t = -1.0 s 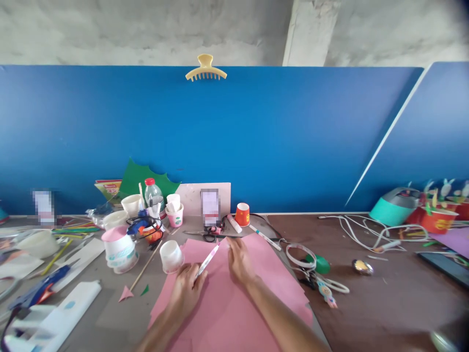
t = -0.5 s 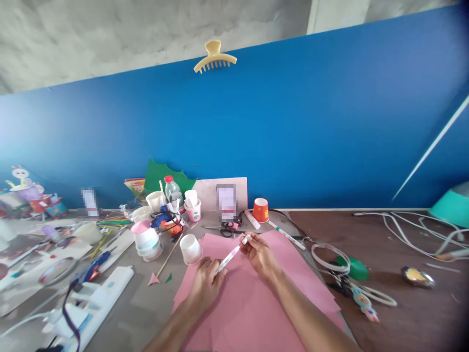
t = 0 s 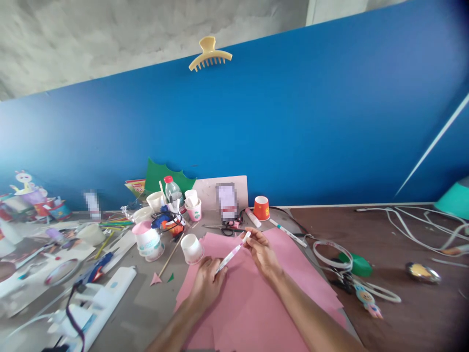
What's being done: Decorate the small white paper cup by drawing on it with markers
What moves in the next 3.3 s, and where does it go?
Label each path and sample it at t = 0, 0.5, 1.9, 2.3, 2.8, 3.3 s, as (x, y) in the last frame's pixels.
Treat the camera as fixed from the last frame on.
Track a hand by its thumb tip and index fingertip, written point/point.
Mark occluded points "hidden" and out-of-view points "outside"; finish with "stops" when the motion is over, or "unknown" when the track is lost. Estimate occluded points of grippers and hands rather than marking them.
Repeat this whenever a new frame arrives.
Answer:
white marker with pink tip: (229, 257) (229, 257) (230, 255) (233, 244) (222, 227) (190, 228)
white marker cap: (247, 237) (247, 236) (239, 245) (251, 237) (241, 224) hidden
left hand: (222, 264)/(221, 275) (222, 265)/(221, 275) (222, 266)/(225, 272) (225, 268)/(218, 248) (236, 289)/(242, 282) (237, 290)/(241, 288)
right hand: (246, 238)/(247, 231) (247, 236)/(247, 232) (236, 246)/(238, 246) (247, 237)/(251, 240) (236, 226)/(240, 226) (266, 207)/(269, 202)

